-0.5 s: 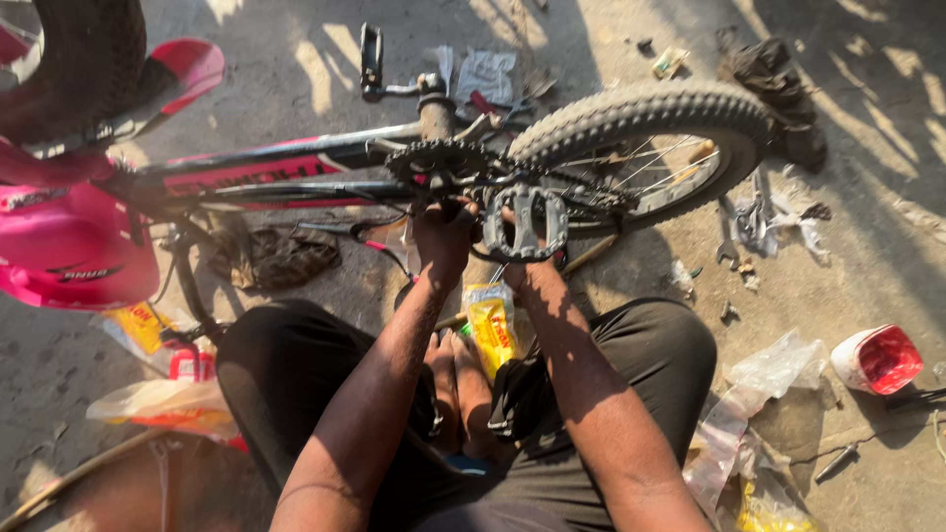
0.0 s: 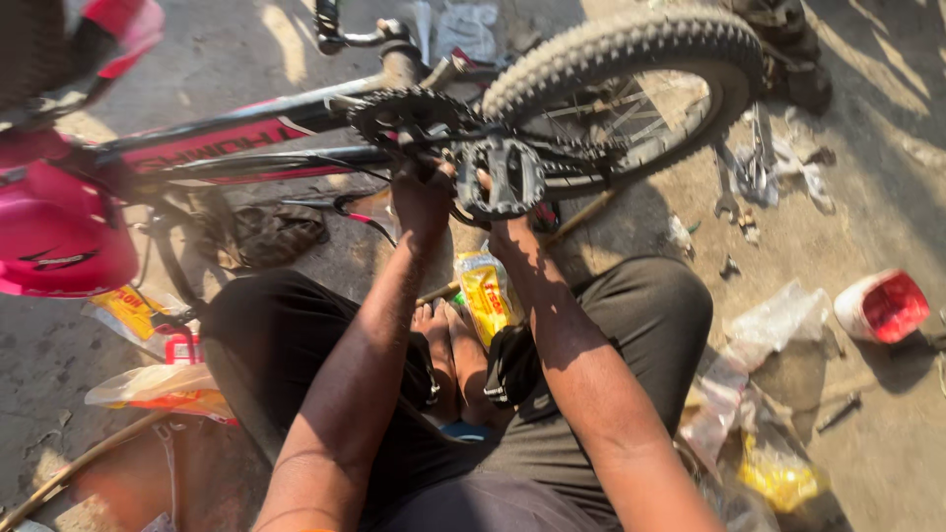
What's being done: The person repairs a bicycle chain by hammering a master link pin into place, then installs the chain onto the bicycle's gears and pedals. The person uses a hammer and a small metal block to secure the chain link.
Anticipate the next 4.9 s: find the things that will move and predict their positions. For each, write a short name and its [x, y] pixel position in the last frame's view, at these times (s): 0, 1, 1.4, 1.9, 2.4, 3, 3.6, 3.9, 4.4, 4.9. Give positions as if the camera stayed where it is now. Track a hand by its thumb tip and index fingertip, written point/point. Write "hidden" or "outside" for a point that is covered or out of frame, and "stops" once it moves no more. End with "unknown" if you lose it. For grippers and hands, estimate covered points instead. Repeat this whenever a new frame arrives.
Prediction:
pink and black child's bicycle: [347, 130] [347, 130] [347, 130] [353, 148] [382, 128] [391, 220] [390, 178] [334, 158] [237, 129] [490, 303]
left hand: [450, 167]/[444, 169] [303, 207]/[264, 174] [283, 189]/[265, 169] [349, 197]/[322, 162] [390, 173]/[371, 149] [376, 223]/[377, 207] [396, 236]/[384, 217] [398, 253]/[384, 252] [326, 500]/[305, 492] outside
right hand: [490, 176]/[482, 173] [433, 258]/[434, 245] [426, 322]/[398, 298] [603, 143]/[586, 76] [623, 154]/[567, 102] [604, 254]/[581, 244] [566, 205]/[536, 176] [565, 244]/[555, 225] [151, 131]/outside [329, 201]/[241, 123]

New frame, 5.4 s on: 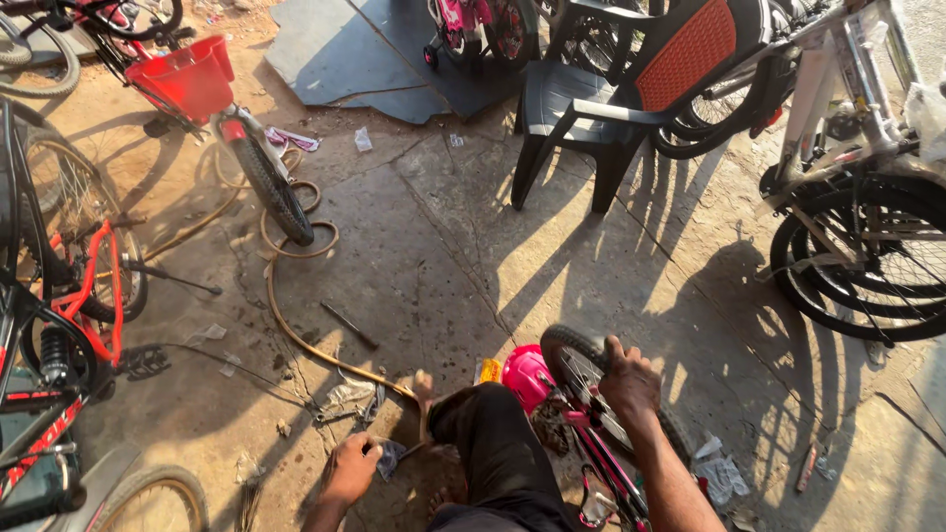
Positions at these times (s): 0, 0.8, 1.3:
pink and black child's bicycle: [599, 440] [547, 254] hidden
left hand: [380, 447]/[373, 446] [414, 185]/[406, 166] [476, 82]/[477, 59]
right hand: [605, 376]/[611, 343] [518, 120]/[525, 111] [521, 79]/[515, 81]

